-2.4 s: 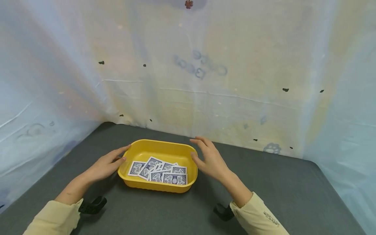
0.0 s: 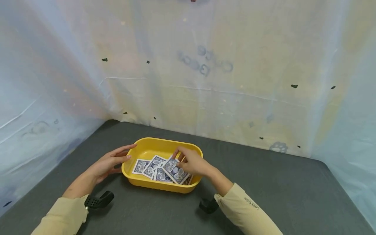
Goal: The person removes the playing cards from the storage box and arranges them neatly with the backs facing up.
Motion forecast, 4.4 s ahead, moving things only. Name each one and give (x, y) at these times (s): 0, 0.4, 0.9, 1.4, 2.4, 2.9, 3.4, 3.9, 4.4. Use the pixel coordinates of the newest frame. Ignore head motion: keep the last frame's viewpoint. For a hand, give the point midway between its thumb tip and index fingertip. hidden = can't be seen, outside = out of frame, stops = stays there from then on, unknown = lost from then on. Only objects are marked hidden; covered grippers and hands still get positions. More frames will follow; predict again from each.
blue-backed playing card: (176, 170) (174, 160) (181, 150) (188, 146) (206, 141) (212, 144) (212, 149) (214, 150) (215, 151)
right hand: (172, 163) (174, 154) (182, 146) (191, 142) (209, 138) (213, 142) (214, 146) (214, 150) (213, 151)

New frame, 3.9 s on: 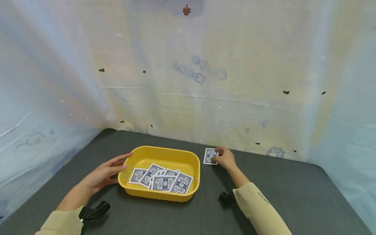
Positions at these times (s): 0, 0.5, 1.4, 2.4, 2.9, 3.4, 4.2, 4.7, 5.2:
blue-backed playing card: (164, 183) (164, 183) (164, 183) (164, 183) (164, 183) (164, 183) (165, 175) (167, 164) (173, 157)
right hand: (211, 156) (211, 157) (197, 145) (170, 161) (161, 171) (161, 178) (164, 174) (166, 163) (172, 153)

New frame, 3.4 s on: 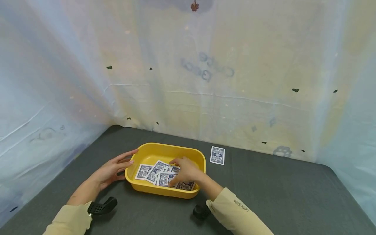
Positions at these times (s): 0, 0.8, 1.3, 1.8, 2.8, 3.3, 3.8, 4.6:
blue-backed playing card: (169, 180) (170, 172) (173, 161) (178, 154) (185, 155) (193, 153) (204, 151) (220, 152)
right hand: (166, 175) (169, 171) (172, 160) (177, 151) (184, 149) (194, 147) (206, 146) (222, 149)

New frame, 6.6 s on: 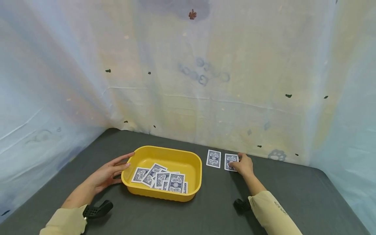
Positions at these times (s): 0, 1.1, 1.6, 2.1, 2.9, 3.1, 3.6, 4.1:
right hand: (232, 159) (215, 146) (193, 146) (177, 158) (169, 173) stops

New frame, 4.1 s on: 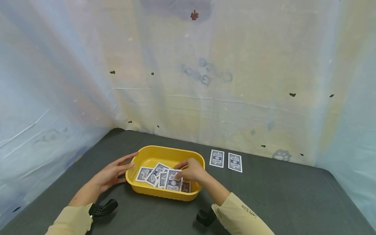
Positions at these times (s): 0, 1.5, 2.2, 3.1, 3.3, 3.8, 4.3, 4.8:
blue-backed playing card: (174, 180) (179, 168) (196, 162) (217, 162) (222, 162) (235, 160) (242, 159) (249, 161)
right hand: (172, 175) (181, 162) (200, 157) (221, 158) (226, 157) (239, 156) (247, 156) (254, 158)

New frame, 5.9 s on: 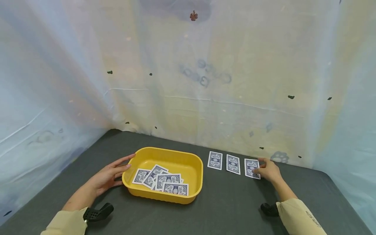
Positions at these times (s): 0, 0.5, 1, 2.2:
right hand: (255, 165) (254, 167) (243, 162) (205, 156)

